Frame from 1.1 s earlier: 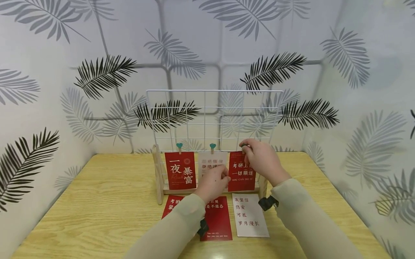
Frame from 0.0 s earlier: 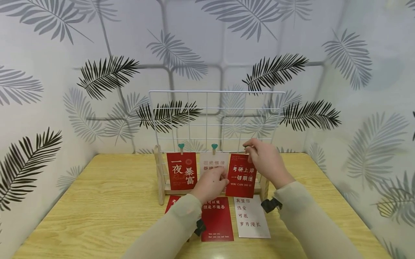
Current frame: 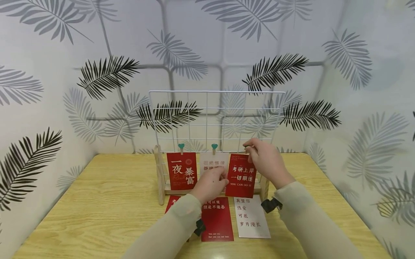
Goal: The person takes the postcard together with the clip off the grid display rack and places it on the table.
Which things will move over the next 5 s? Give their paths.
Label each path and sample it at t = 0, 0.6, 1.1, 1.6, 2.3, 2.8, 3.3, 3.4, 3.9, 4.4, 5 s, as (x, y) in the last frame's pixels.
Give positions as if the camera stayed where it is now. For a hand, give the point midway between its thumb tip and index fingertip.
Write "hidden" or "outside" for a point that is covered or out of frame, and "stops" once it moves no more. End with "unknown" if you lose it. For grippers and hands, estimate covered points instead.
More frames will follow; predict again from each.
red postcard reading YOU CAN DO IT: (241, 176) (240, 176) (237, 176) (229, 176) (209, 178) (190, 183) (175, 186) (171, 187) (160, 192) (149, 196) (141, 198)
wooden clip with dark green heart: (247, 150) (252, 150) (256, 150) (261, 151) (271, 159) (279, 166) (285, 174) (286, 174) (291, 181) (293, 187) (295, 191)
left hand: (228, 177) (226, 177) (223, 178) (215, 178) (196, 181) (180, 185) (165, 187) (162, 188) (151, 193) (143, 197) (134, 200)
right hand: (243, 145) (247, 144) (251, 145) (256, 148) (266, 153) (273, 160) (279, 166) (281, 167) (284, 172) (286, 177) (288, 180)

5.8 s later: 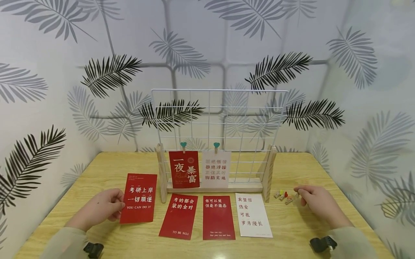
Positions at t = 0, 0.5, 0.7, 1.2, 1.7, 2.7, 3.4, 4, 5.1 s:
red postcard reading YOU CAN DO IT: (139, 198) (141, 200) (140, 200) (141, 205) (141, 207) stops
left hand: (132, 199) (135, 199) (135, 200) (136, 201) (136, 202) (136, 195) (148, 181) (160, 176) (186, 174)
right hand: (291, 184) (291, 190) (291, 190) (290, 192) (290, 193) (289, 192) (285, 180) (271, 176) (243, 164)

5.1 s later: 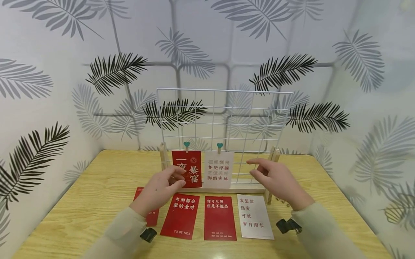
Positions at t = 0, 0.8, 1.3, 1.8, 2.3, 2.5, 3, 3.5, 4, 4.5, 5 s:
left hand: (188, 174) (202, 172) (207, 173) (207, 171) (209, 174) (210, 173) (209, 173) stops
right hand: (245, 165) (231, 155) (221, 147) stops

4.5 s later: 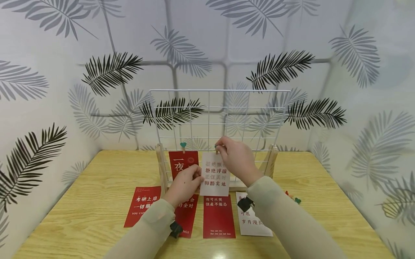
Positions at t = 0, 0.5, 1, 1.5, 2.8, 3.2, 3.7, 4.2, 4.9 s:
white postcard with four rows of red characters: (215, 173) (213, 174) (212, 173) (208, 173) (189, 178) (176, 177) (159, 176) (146, 180) (129, 187)
wooden clip with teal heart: (217, 149) (216, 146) (218, 146) (224, 146) (238, 153) (248, 157) (259, 160) (274, 165) (289, 174)
left hand: (206, 173) (204, 174) (203, 173) (199, 172) (180, 178) (168, 176) (153, 176) (140, 180) (126, 186)
right hand: (217, 145) (216, 143) (218, 142) (224, 142) (237, 150) (246, 153) (258, 157) (268, 161) (284, 169)

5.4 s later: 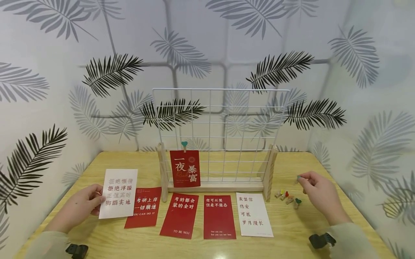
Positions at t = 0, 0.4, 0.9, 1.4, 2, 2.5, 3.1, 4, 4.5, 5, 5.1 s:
white postcard with four rows of red characters: (119, 193) (114, 194) (109, 194) (112, 198) (116, 200) (115, 200) (116, 207) stops
wooden clip with teal heart: (298, 180) (301, 184) (304, 188) (305, 192) (305, 199) stops
left hand: (116, 191) (112, 191) (107, 190) (108, 193) (111, 195) (110, 195) (113, 192) (115, 186) (119, 185) (123, 183) (124, 183)
right hand: (291, 173) (294, 176) (297, 180) (298, 184) (299, 191) (298, 191) (298, 189) (297, 182) (295, 181) (292, 179) (291, 179)

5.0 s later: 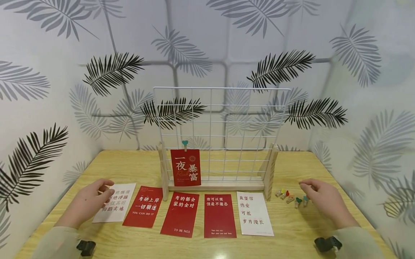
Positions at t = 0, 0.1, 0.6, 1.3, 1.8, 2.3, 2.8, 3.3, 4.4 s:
left hand: (124, 182) (125, 182) (133, 179) (144, 179) (154, 176) (160, 175) (168, 173) (173, 172) (179, 167)
right hand: (293, 179) (292, 178) (286, 176) (278, 174) (272, 173) (267, 172) (260, 172) (251, 172) (222, 166)

